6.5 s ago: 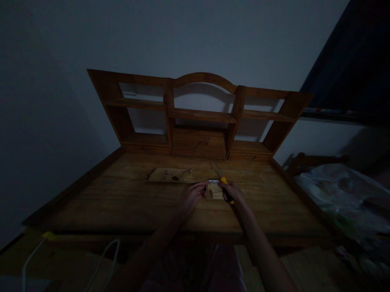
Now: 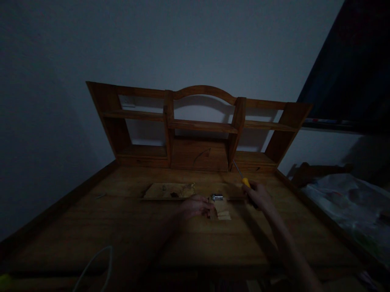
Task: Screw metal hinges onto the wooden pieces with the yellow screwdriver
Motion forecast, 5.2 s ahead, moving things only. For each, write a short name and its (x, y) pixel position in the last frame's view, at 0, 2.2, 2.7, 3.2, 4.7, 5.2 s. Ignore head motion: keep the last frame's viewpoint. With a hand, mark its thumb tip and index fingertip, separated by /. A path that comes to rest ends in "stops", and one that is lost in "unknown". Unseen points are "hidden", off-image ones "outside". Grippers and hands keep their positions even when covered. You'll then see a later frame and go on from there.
yellow and black screwdriver: (247, 184) (212, 168) (211, 167) (213, 167) (214, 167) (216, 167)
right hand: (241, 186)/(242, 184) (207, 167)/(211, 161) (206, 166)/(211, 161) (207, 166)/(212, 159) (209, 163)/(214, 158) (213, 165)/(214, 156)

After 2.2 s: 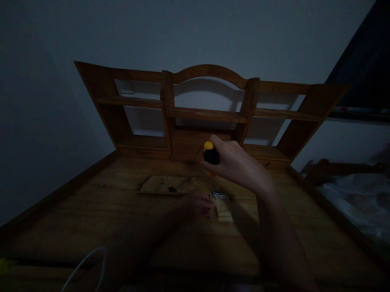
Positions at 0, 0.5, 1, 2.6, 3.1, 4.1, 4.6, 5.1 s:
yellow and black screwdriver: (212, 163) (211, 162) (213, 162) (215, 162) (217, 162) (221, 161) stops
right hand: (205, 162)/(211, 155) (205, 161)/(211, 154) (206, 160)/(213, 152) (208, 158)/(216, 151) (213, 160)/(216, 149) (218, 157)/(218, 145) stops

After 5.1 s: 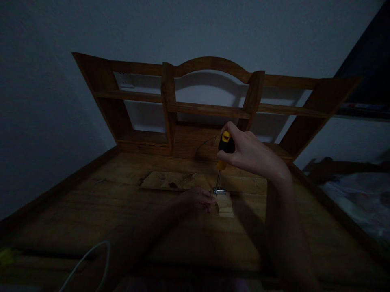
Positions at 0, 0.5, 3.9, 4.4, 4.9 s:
right hand: (221, 152)/(223, 141) (219, 153)/(222, 142) (223, 142)/(223, 140) stops

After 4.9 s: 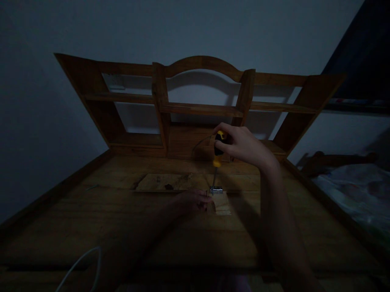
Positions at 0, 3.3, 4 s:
right hand: (216, 142)/(214, 137) (205, 155)/(213, 154) (217, 159)/(209, 150)

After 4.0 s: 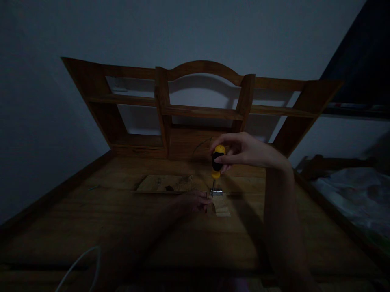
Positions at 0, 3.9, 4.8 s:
right hand: (217, 162)/(210, 152) (220, 153)/(222, 153) (206, 153)/(214, 152)

